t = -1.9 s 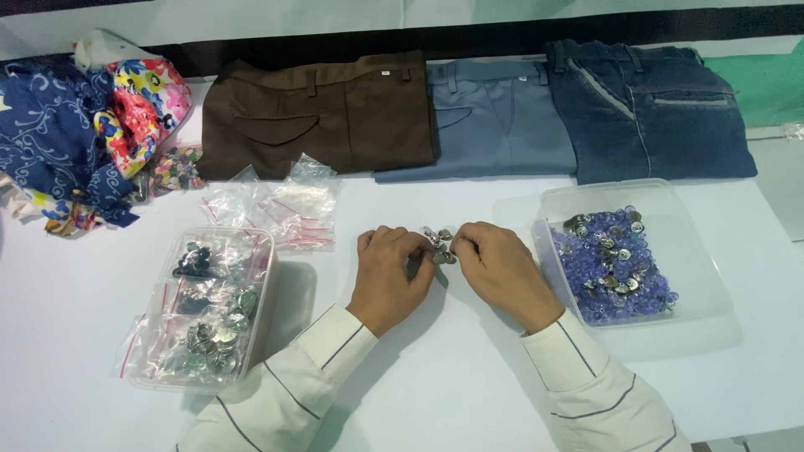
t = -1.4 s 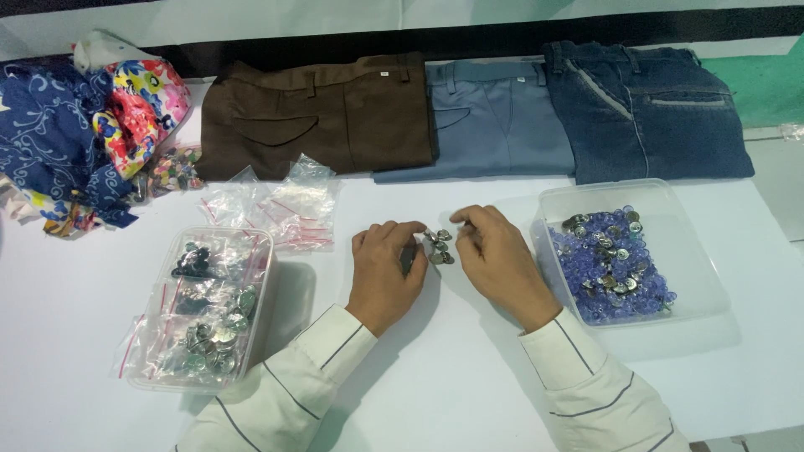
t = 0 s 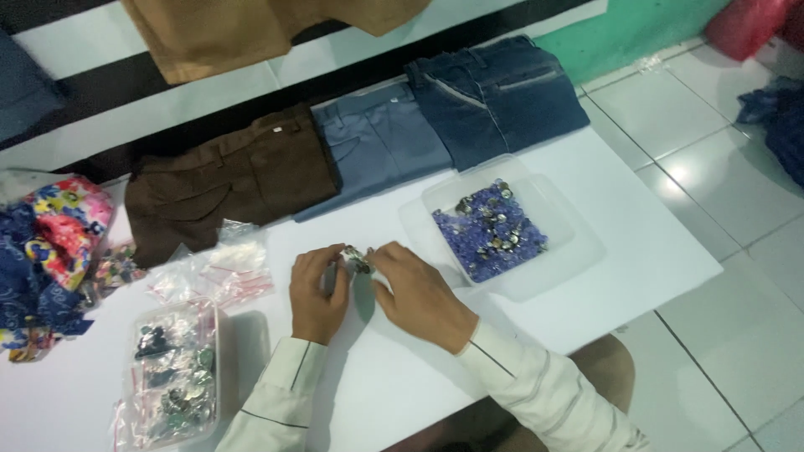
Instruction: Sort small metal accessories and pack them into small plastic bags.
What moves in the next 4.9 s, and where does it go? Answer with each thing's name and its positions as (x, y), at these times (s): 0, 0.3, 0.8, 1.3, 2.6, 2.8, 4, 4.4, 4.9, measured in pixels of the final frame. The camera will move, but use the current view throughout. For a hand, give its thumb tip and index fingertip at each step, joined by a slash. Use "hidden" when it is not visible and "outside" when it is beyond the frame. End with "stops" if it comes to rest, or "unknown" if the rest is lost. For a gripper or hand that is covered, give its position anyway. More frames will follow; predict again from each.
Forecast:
left hand: (340, 263)/(344, 246) (361, 269)/(369, 254) (373, 275)/(382, 261) (373, 275)/(380, 264) (463, 213)/(468, 206) (440, 215)/(447, 204) (440, 222)/(446, 212) stops
right hand: (375, 281)/(363, 261) (486, 246)/(489, 258) (492, 208)/(477, 206) (467, 238)/(463, 235) (481, 216)/(468, 215) (478, 225)/(471, 220) (478, 235)/(464, 221) (479, 237)/(468, 222) (476, 218)/(467, 213)

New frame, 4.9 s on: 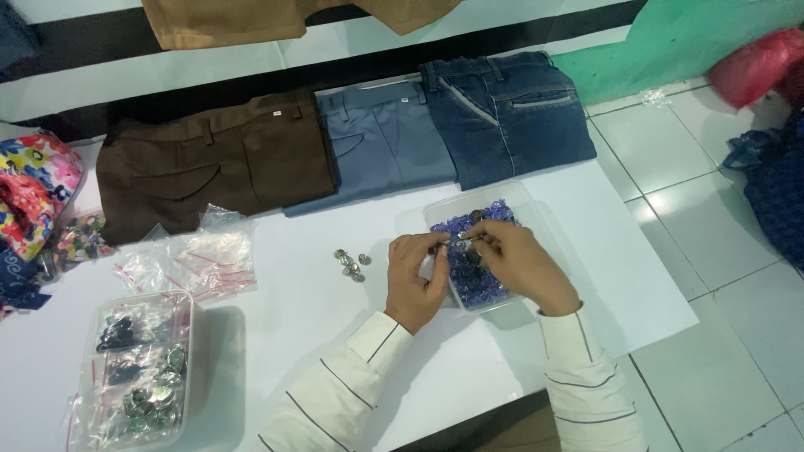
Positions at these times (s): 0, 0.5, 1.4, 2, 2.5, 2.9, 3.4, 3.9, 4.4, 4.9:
left hand: (442, 247)/(449, 236) (443, 250)/(450, 239) (441, 250)/(449, 240) (435, 249)/(444, 241) (404, 271)/(409, 265) (324, 254)/(328, 249) (334, 245)/(339, 238) (330, 248)/(336, 237) (335, 256)/(337, 251) (337, 257)/(340, 254)
right hand: (478, 245)/(468, 237) (484, 231)/(466, 230) (469, 259)/(462, 225) (468, 248)/(461, 238) (421, 265)/(412, 255) (362, 255)/(357, 246) (359, 241)/(351, 236) (366, 234)/(361, 232) (366, 264)/(365, 261) (362, 262)/(359, 258)

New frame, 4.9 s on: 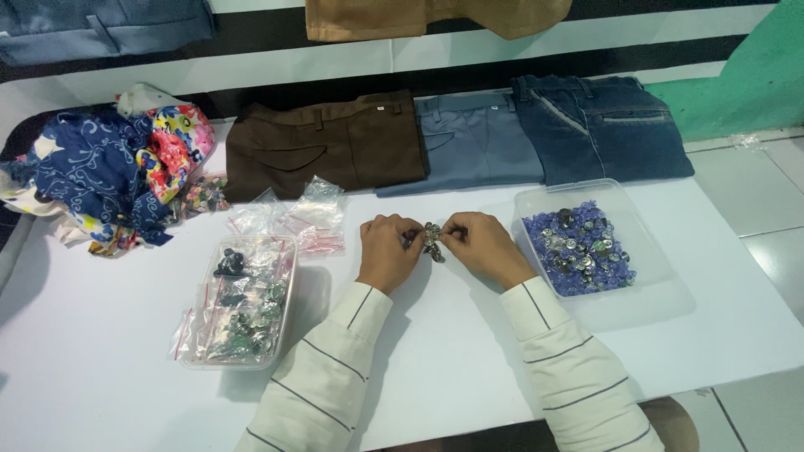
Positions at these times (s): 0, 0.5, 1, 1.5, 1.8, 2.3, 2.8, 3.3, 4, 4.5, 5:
left hand: (420, 236)/(423, 234) (428, 242)/(422, 234) (435, 251)/(420, 238) (425, 251)/(419, 238) (432, 260)/(428, 246) (426, 262)/(421, 247) (429, 262)/(420, 240) (432, 258)/(421, 285) (407, 242)/(404, 243) stops
right hand: (445, 241)/(442, 239) (445, 239)/(444, 238) (444, 258)/(445, 255) (442, 263)/(445, 259) (440, 262)/(444, 258) (439, 264)/(445, 261) (441, 258)/(446, 246) (434, 224)/(449, 251) (368, 250)/(380, 255) (317, 216)/(330, 171) (348, 179)/(343, 175)

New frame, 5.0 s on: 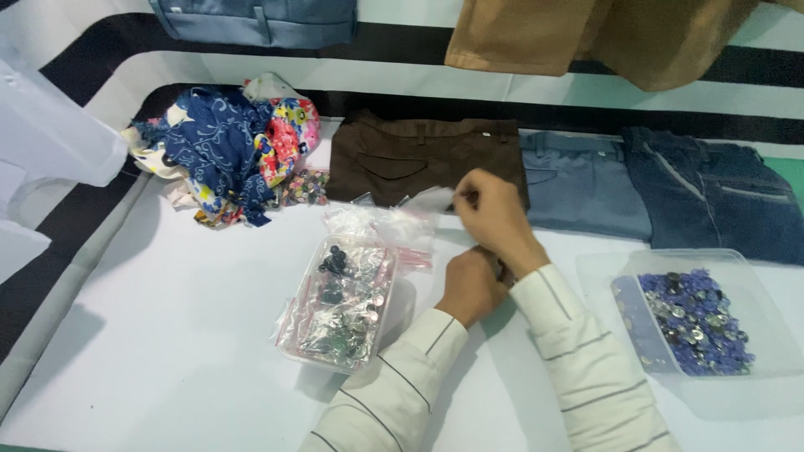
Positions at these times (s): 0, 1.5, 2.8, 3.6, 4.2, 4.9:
small clear zip bag: (428, 203) (513, 201) (481, 222) (474, 229) (482, 243) (495, 245)
left hand: (504, 272)/(497, 272) (426, 232)/(435, 223) (487, 237)/(487, 237) (489, 235)/(488, 240) (498, 246)/(496, 256) (518, 266)/(520, 218)
right hand: (462, 200)/(458, 195) (542, 222)/(540, 220) (495, 252)/(491, 238) (505, 246)/(495, 234) (514, 238)/(502, 237) (517, 242)/(512, 244)

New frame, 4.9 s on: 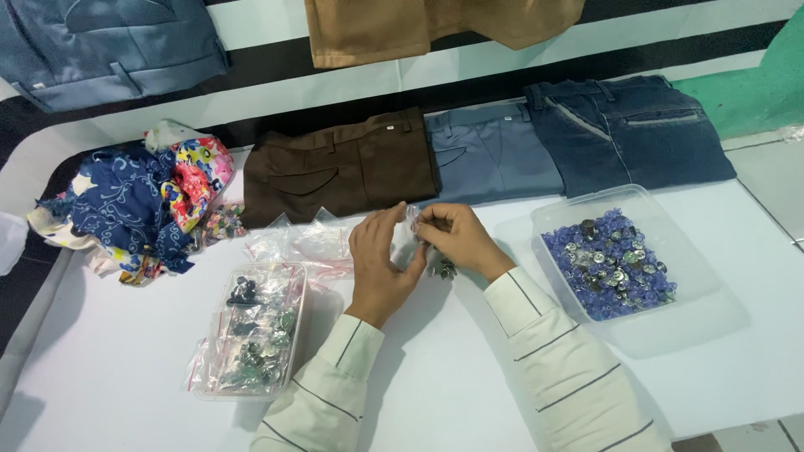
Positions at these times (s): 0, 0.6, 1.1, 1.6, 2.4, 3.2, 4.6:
small clear zip bag: (408, 234) (411, 240) (411, 242) (411, 243) (410, 248) stops
left hand: (419, 250)/(405, 204) (428, 255)/(413, 213) (427, 249)/(410, 217) (429, 254)/(413, 218) (425, 250)/(407, 222) stops
right hand: (417, 227)/(413, 229) (424, 238)/(421, 242) (425, 217)/(426, 228) (422, 233)/(417, 234) (435, 241)/(433, 242) (420, 234)/(415, 234) (417, 238)/(415, 232)

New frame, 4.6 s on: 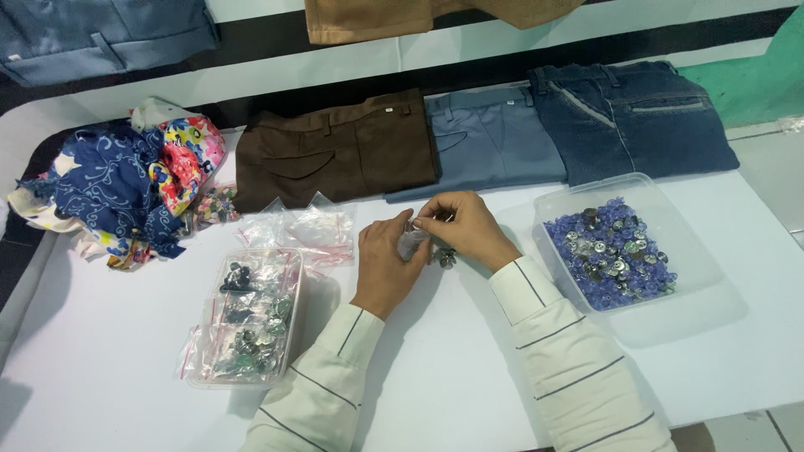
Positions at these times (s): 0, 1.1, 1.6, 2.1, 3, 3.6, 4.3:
small pile of silver metal buttons: (446, 257) (446, 257) (446, 251) (439, 258) (422, 244) (412, 241) (419, 244)
left hand: (426, 241)/(411, 213) (432, 244)/(411, 207) (421, 240)/(408, 207) (430, 245)/(412, 207) (441, 247)/(427, 215) (424, 236)/(408, 210) (435, 245)/(424, 214)
right hand: (418, 225)/(416, 218) (415, 212)/(414, 211) (455, 256)/(442, 243) (454, 241)/(448, 236) (423, 223)/(424, 204) (438, 257)/(432, 252) (429, 226)/(425, 218)

